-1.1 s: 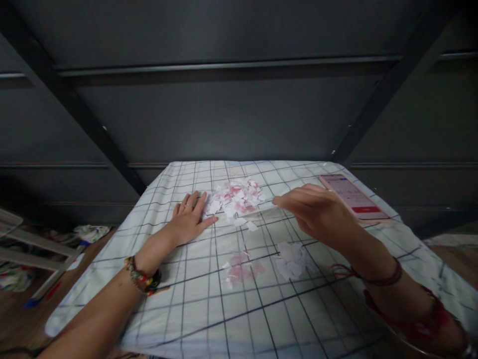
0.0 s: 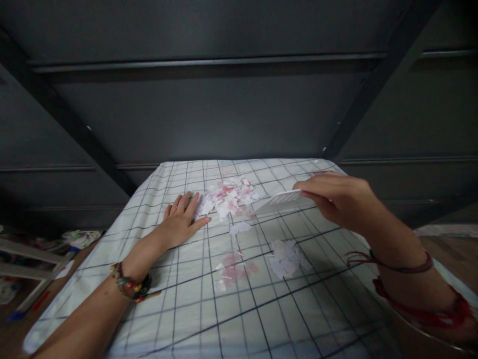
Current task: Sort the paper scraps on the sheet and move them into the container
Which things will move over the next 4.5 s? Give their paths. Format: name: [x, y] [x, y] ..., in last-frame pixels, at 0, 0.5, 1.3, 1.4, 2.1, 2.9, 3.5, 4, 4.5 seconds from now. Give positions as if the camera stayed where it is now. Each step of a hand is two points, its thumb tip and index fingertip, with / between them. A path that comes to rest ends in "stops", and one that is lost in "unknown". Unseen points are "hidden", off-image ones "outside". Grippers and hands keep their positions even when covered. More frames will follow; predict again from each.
white feather: [277, 200] [269, 207] [276, 206] [277, 211] [283, 218] [277, 224] [301, 230] [308, 228] [298, 231]
small bunch of white paper scraps: [240, 227] [241, 229] [257, 224] [261, 226] [271, 238] [283, 246] [291, 248] hidden hidden
left hand: [208, 217]/[197, 195] [208, 218]/[198, 195] [208, 217]/[198, 195] [209, 217]/[200, 195] [221, 239]/[234, 211] [218, 233]/[228, 225] stops
right hand: [306, 191]/[291, 196] [299, 195]/[282, 203] [307, 191]/[293, 203] [309, 192]/[295, 204] [315, 196]/[300, 209] [305, 200]/[293, 213] [326, 205]/[311, 219] [335, 203]/[317, 216] [320, 208]/[307, 224]

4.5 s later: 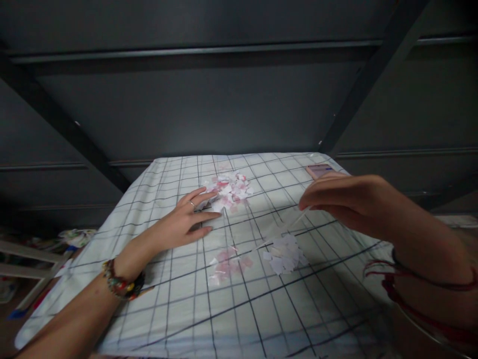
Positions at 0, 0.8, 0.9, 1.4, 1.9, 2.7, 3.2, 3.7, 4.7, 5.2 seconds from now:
white feather: [288, 224] [263, 194] [265, 198] [260, 191] [257, 202] [258, 201] [259, 210] [277, 217] [251, 202] [251, 202]
small bunch of pink paper scraps: hidden hidden hidden [235, 209] [235, 215] [238, 228] [238, 238] [234, 245] [232, 245] hidden
right hand: [309, 201]/[297, 217] [298, 187]/[282, 194] [297, 187]/[283, 195] [292, 187]/[277, 193] [288, 191]/[274, 200] [292, 190]/[281, 199] [290, 204]/[278, 209] [305, 204]/[294, 215] [286, 196]/[267, 201] [288, 198]/[271, 204]

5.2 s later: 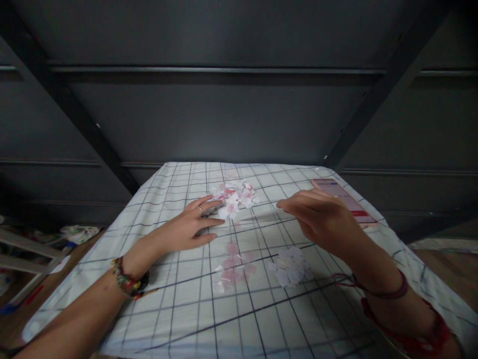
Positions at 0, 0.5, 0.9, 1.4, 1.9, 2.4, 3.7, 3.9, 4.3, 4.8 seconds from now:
white feather: [261, 210] [252, 210] [244, 216] [250, 225] [252, 210] [241, 216] [256, 208] [255, 207] [257, 206] [243, 209]
left hand: [214, 235]/[224, 224] [212, 234]/[222, 223] [212, 233]/[221, 223] [212, 228]/[221, 221] [212, 227]/[220, 220] [210, 221]/[216, 217] stops
right hand: [298, 209]/[281, 214] [286, 208]/[269, 214] [284, 211]/[266, 218] [286, 215]/[269, 223] [293, 208]/[273, 213] [272, 212]/[256, 217] [293, 203]/[274, 207] [291, 203]/[274, 207] [292, 201]/[277, 207] [276, 206]/[261, 212]

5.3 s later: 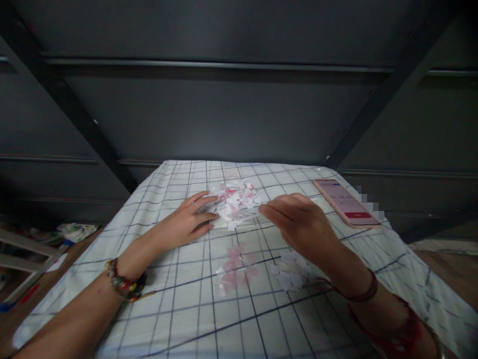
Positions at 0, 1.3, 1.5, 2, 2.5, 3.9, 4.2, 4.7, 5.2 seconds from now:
white feather: [246, 212] [268, 205] [273, 208] [261, 207] [269, 210] [264, 208] [251, 217] [254, 218] [253, 222]
small bunch of white paper scraps: [234, 223] [243, 225] [243, 226] [247, 229] [247, 229] [247, 229] [247, 229] [247, 229] [254, 233]
right hand: [286, 210]/[267, 217] [307, 203]/[289, 206] [311, 203]/[291, 207] [301, 203]/[282, 207] [303, 205]/[283, 211] [302, 203]/[282, 207] [285, 212]/[270, 220] [285, 212]/[272, 220] [288, 214]/[275, 224]

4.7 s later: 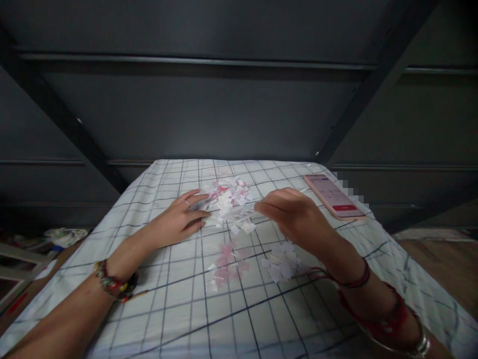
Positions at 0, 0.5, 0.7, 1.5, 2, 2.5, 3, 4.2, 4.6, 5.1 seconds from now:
white feather: [242, 213] [241, 217] [266, 205] [268, 204] [267, 213] [280, 207] [282, 205] [258, 203] [258, 201] [252, 200]
small bunch of white paper scraps: [242, 227] [242, 227] [246, 226] [250, 230] [252, 232] [265, 232] [272, 237] [282, 246] [282, 246] hidden
right hand: [271, 206]/[259, 215] [274, 208]/[262, 218] [297, 197]/[281, 209] [304, 195]/[287, 206] [297, 197]/[280, 209] [312, 190]/[293, 202] [320, 193]/[298, 204] [303, 202]/[271, 202] [299, 201]/[270, 198] [292, 202]/[263, 200]

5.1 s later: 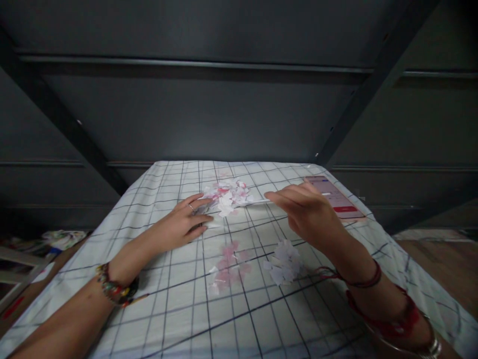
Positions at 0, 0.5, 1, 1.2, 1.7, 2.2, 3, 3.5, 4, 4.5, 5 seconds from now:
white feather: [253, 202] [248, 210] [249, 220] [247, 222] [243, 207] [246, 210] [247, 209] [249, 206] [244, 209] [251, 207] [263, 211]
small bunch of white paper scraps: hidden hidden hidden hidden hidden [235, 219] [235, 218] [235, 218] [235, 218] [236, 218] [249, 224]
left hand: [204, 225]/[214, 221] [205, 226]/[213, 221] [205, 225]/[213, 221] [204, 225]/[213, 221] [204, 225]/[212, 221] [204, 225]/[212, 221] [204, 226]/[212, 222] [220, 236]/[228, 219] [217, 235]/[223, 220] [218, 239]/[228, 223] [215, 233]/[221, 214]
right hand: [293, 205]/[264, 203] [288, 210]/[262, 213] [290, 212]/[264, 216] [289, 214]/[263, 218] [278, 205]/[259, 209] [281, 205]/[261, 211] [288, 204]/[263, 209] [290, 203]/[263, 207] [286, 205]/[260, 209] [292, 203]/[266, 208] [299, 201]/[276, 208]

